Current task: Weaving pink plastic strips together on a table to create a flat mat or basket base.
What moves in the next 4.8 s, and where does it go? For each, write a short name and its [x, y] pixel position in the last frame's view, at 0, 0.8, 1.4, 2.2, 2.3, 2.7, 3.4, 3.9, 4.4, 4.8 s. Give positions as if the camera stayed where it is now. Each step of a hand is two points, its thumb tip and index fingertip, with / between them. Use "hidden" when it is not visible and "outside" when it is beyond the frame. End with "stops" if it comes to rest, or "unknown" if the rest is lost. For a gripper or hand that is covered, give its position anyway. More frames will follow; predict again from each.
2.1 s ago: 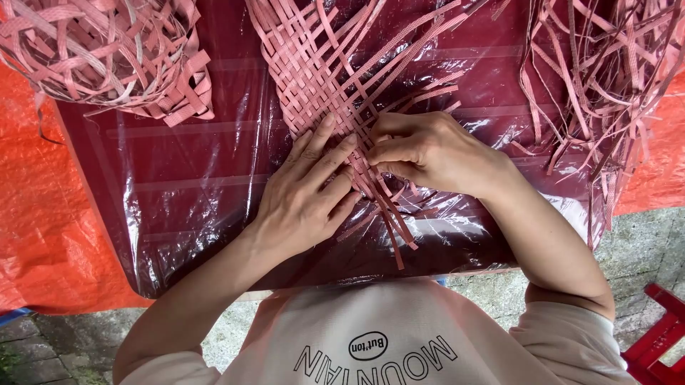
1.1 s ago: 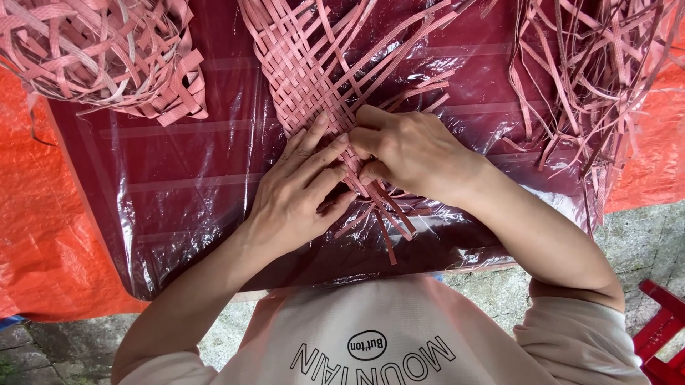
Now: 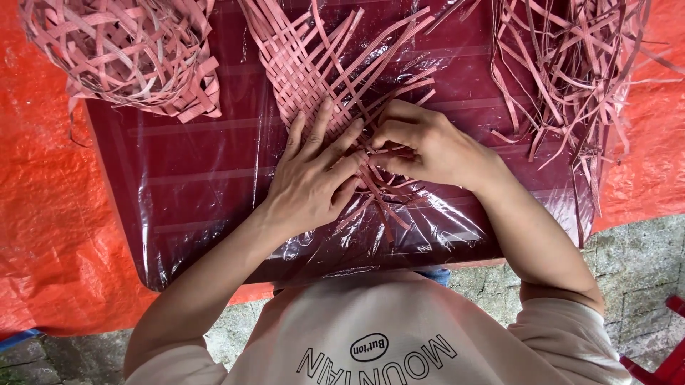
left hand: [355, 176]/[361, 162] [352, 175]/[369, 158] [351, 174]/[367, 158] [352, 175]/[369, 158] [351, 175]/[367, 159] [355, 176]/[368, 158] [353, 174]/[366, 157] [353, 175]/[366, 158] [356, 175]/[371, 149] [356, 174]/[374, 143]
right hand: [375, 165]/[374, 146] [401, 151]/[395, 135] [403, 164]/[387, 159] [382, 157]/[383, 148] [385, 154]/[379, 147] [403, 151]/[371, 146] [392, 156]/[369, 143] [388, 164]/[380, 162] [395, 168]/[386, 161] [381, 171]/[363, 154]

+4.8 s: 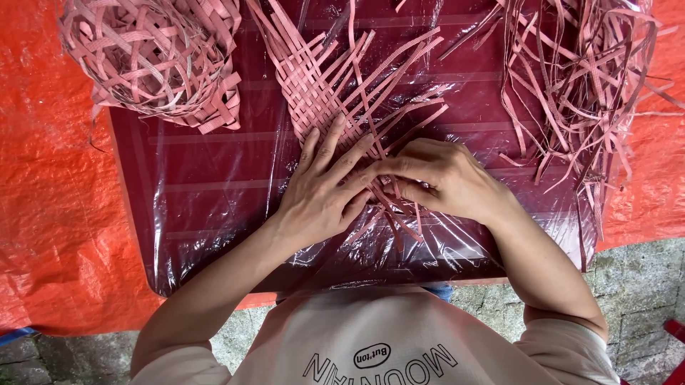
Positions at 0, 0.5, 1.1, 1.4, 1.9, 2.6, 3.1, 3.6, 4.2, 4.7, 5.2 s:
right hand: [394, 189]/[377, 172] [415, 177]/[394, 173] [403, 187]/[392, 171] [408, 178]/[393, 160] [401, 180]/[390, 151] [372, 131]/[364, 108] [315, 51]/[314, 53] [319, 45]/[303, 36] [375, 102]/[369, 110] [404, 196]/[396, 178] [401, 179]/[392, 173]

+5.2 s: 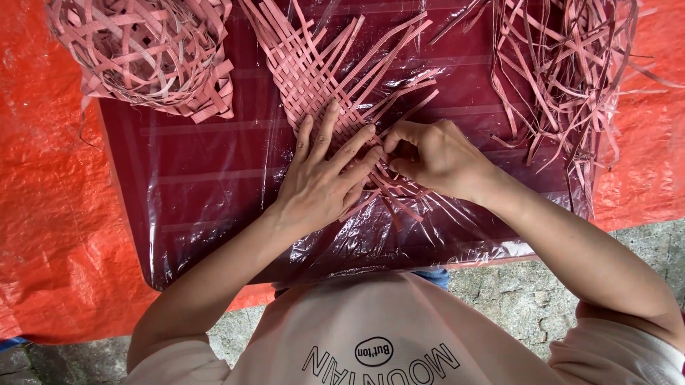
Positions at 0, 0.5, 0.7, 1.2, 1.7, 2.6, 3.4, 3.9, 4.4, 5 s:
left hand: [360, 182]/[381, 152] [363, 183]/[382, 145] [365, 182]/[380, 146] [371, 185]/[351, 98] [372, 186]/[361, 110] [358, 186]/[351, 133] [361, 181]/[374, 130] stops
right hand: [396, 161]/[387, 156] [399, 162]/[385, 154] [403, 162]/[381, 157] [389, 160]/[386, 163] [427, 159]/[379, 147] [431, 164]/[372, 158] [386, 171]/[378, 156] [394, 175]/[379, 152] [391, 175]/[380, 152] [393, 170]/[376, 147]

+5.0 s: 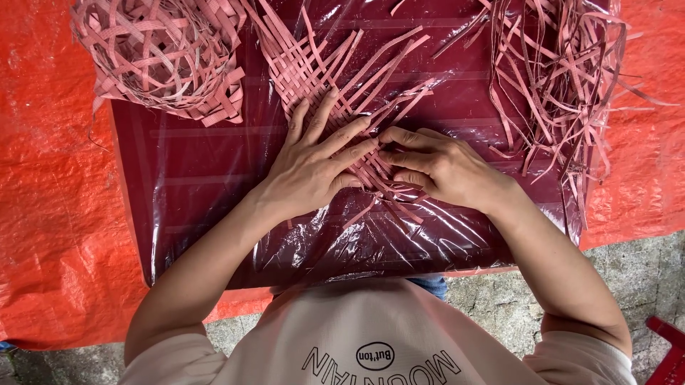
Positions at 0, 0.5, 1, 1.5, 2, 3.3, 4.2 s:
left hand: [360, 182]/[380, 141] [344, 148]/[355, 113] [296, 101]/[291, 75] [308, 130]/[344, 97] [313, 126]/[336, 114] [280, 76]/[219, 36] [295, 77]/[290, 66]
right hand: [396, 177]/[380, 154] [394, 179]/[380, 157] [396, 168]/[383, 161] [411, 160]/[382, 167] [379, 169]/[385, 169] [369, 163]/[322, 69] [355, 146]/[320, 108]

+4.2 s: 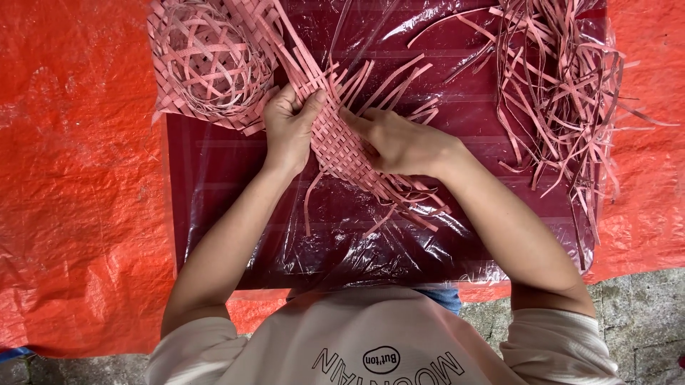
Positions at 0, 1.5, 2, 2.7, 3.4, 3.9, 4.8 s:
left hand: [324, 93]/[320, 84] [322, 94]/[305, 79] [325, 95]/[321, 100] [323, 94]/[318, 101] [321, 95]/[326, 90] stops
right hand: [374, 152]/[345, 119] [335, 92]/[334, 70] [338, 83]/[336, 81] [347, 84]/[337, 72] [347, 90]/[341, 82] [346, 90]/[342, 91] [348, 93]/[338, 73]

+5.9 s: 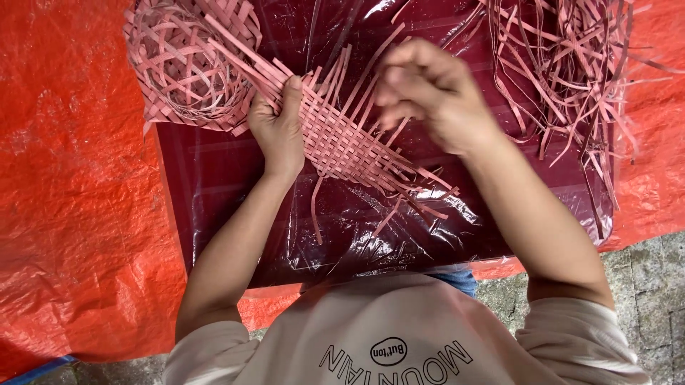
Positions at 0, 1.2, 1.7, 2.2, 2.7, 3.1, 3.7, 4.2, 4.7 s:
flat woven pink strip mat: [335, 136] [365, 120] [377, 127] [374, 128] [334, 115] [334, 115] [327, 111] [346, 115] [351, 118]
left hand: [299, 84]/[292, 82] [274, 96]/[250, 85] [298, 121]/[282, 113] [301, 117]/[283, 108] [242, 122]/[230, 113] [246, 124]/[230, 119] [240, 127]/[214, 121] [257, 125]/[233, 116] [266, 131]/[246, 123]
right hand: [392, 76]/[386, 75] [449, 131]/[436, 124] [472, 100]/[473, 61] [461, 100]/[474, 66] [360, 183]/[345, 173] [353, 179]/[346, 177] [350, 171]/[339, 158] [362, 147]/[376, 170] [371, 141]/[388, 168]

